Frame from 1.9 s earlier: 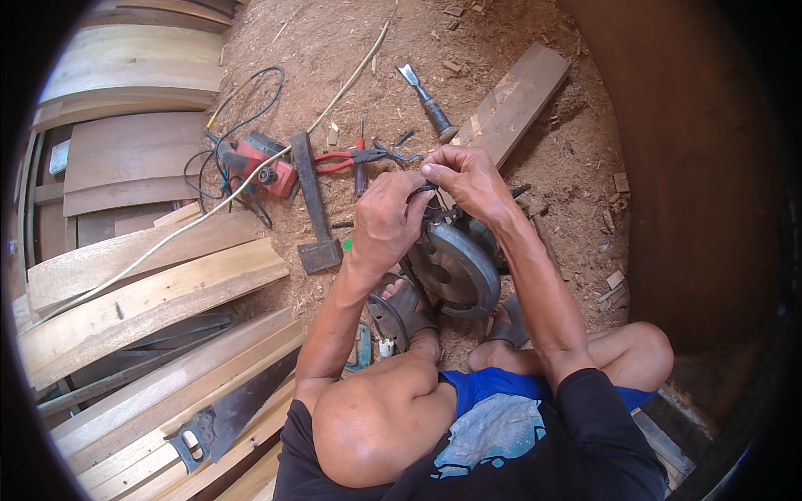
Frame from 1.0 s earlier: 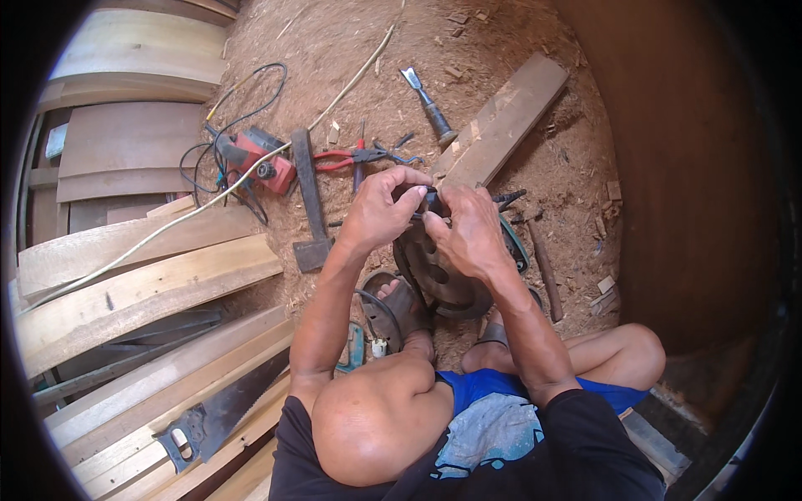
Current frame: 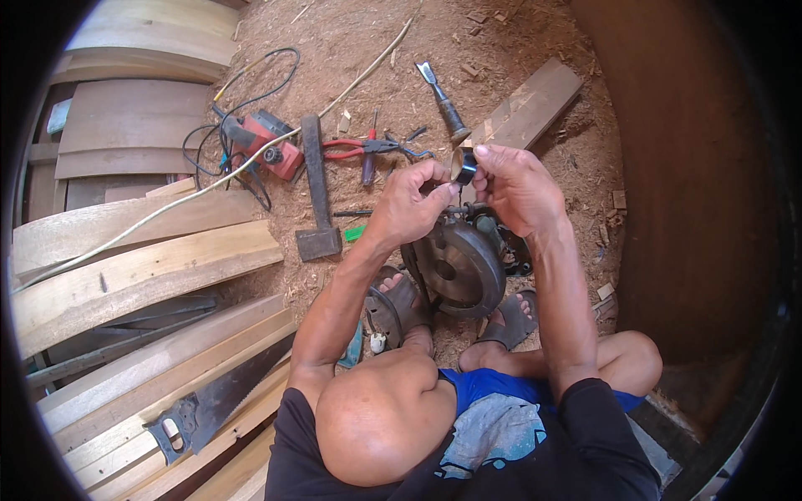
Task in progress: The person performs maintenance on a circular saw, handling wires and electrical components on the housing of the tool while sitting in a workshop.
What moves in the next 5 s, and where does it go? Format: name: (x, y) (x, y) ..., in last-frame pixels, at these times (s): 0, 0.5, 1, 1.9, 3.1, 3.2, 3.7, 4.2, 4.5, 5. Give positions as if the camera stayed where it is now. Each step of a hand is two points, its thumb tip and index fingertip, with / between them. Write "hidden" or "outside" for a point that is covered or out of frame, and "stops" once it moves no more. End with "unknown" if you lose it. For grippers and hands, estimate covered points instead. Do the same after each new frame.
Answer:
roll of black electrical tape: (465, 164) (476, 159) (486, 175) hidden hidden hidden hidden hidden hidden hidden
left hand: (451, 190)/(449, 188) (459, 189)/(457, 187) (467, 196)/(459, 196) (460, 190)/(458, 186) (425, 163)/(419, 161) (428, 162)/(423, 162) (425, 173)/(424, 178) (413, 170)/(408, 176) (420, 171)/(422, 177) (422, 186)/(421, 195)
right hand: (481, 142)/(474, 164) (454, 178)/(456, 147) (477, 186)/(468, 169) (476, 183)/(477, 178) unknown

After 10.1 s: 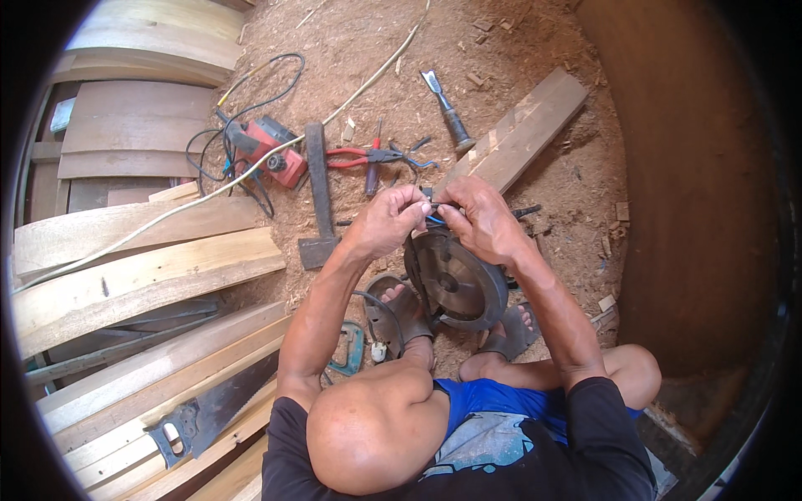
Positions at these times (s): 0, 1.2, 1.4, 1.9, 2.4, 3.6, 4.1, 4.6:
left hand: (428, 207)/(427, 215) (430, 197)/(428, 207) (432, 193)/(430, 207) (431, 185)/(433, 204) (433, 194)/(426, 206) (424, 193)/(428, 197) (424, 196)/(425, 198) (390, 223)/(396, 229)
right hand: (444, 213)/(444, 203) (437, 203)/(448, 201) (442, 202)/(449, 196) (475, 180)/(466, 175) (443, 200)/(449, 201) (454, 195)/(446, 191) (448, 206)/(443, 197) (532, 210)/(536, 214)

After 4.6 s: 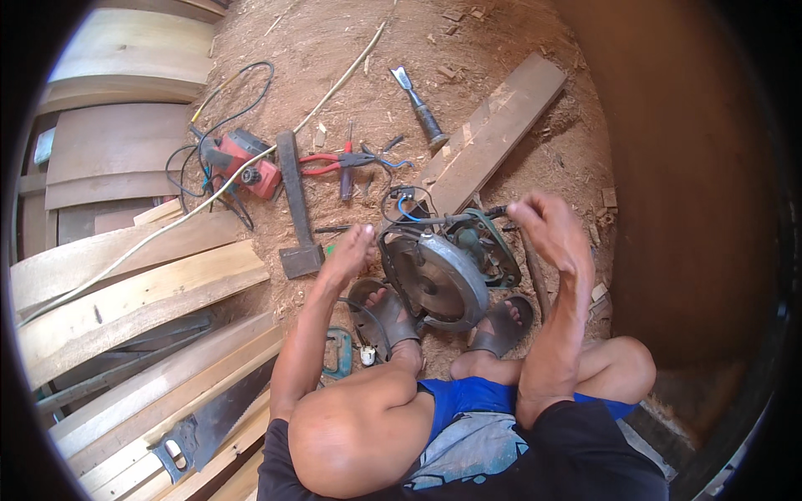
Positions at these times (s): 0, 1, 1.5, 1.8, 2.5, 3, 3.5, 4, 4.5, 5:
circular saw with exposed wires: (444, 268) (438, 268) (454, 374) (467, 480) outside outside outside outside outside outside
left hand: (370, 226)/(378, 231) (374, 257)/(398, 253) (330, 264)/(374, 253) (249, 283)/(321, 246) outside unknown
right hand: (512, 206)/(517, 209) (489, 239)/(489, 258) (561, 321)/(534, 307) (610, 411)/(560, 376) (641, 493)/(617, 461) outside/(634, 496) (597, 470)/(554, 443) (559, 472)/(525, 443) (544, 466)/(515, 440) (541, 478)/(511, 455)

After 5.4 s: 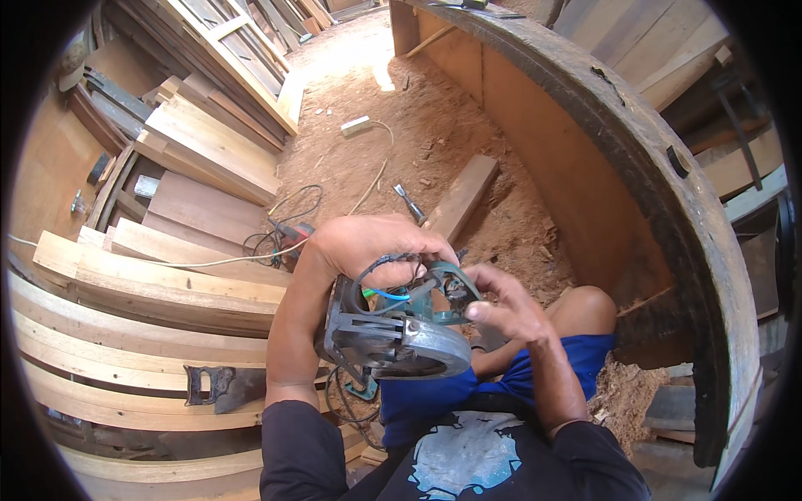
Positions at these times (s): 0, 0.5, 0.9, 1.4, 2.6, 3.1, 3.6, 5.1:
circular saw with exposed wires: (401, 326) (401, 336) (392, 356) (395, 334) (372, 334) (371, 333) (393, 351) (452, 379)
left hand: (408, 277)/(451, 266) (412, 299)/(448, 284) (407, 284)/(436, 255) (309, 285)/(314, 249) (359, 302)/(407, 280) (371, 291)/(405, 270) (367, 323)/(385, 275) (403, 352)/(423, 314)
right hand: (468, 295)/(455, 285) (447, 274)/(436, 261) (433, 282)/(426, 269) (437, 273)/(431, 261) (428, 275)/(425, 266) (423, 298)/(431, 285) (407, 296)/(420, 293) (428, 300)/(415, 292)

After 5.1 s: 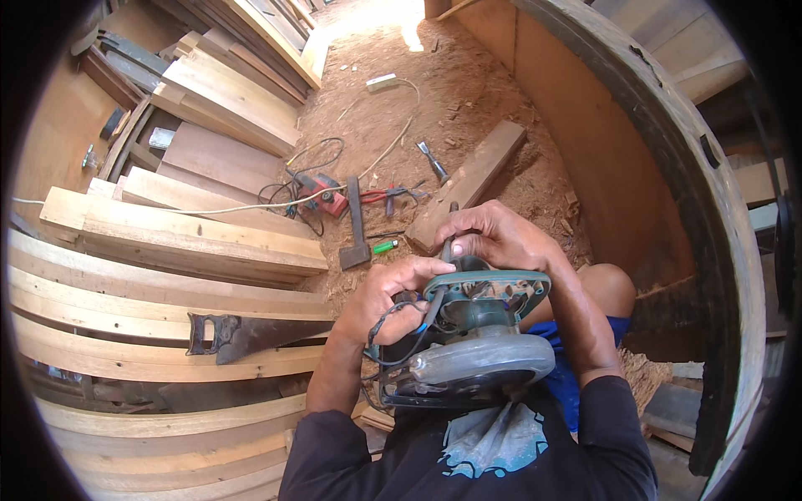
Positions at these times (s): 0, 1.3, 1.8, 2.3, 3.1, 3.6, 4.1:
circular saw with exposed wires: (470, 338) (473, 345) (476, 346) (473, 347) (500, 336) (497, 335) (502, 340)
left hand: (422, 305)/(448, 265) (424, 311)/(446, 286) (394, 366)/(392, 330) (381, 296)/(389, 310) (452, 282)/(456, 266) (425, 332)/(420, 316) (473, 370)/(450, 365)
right hand: (453, 252)/(440, 243) (505, 296)/(501, 274) (514, 285)/(504, 269) (508, 289)/(501, 273) (552, 269)/(539, 264) (536, 273)/(525, 265) (529, 276)/(515, 268)

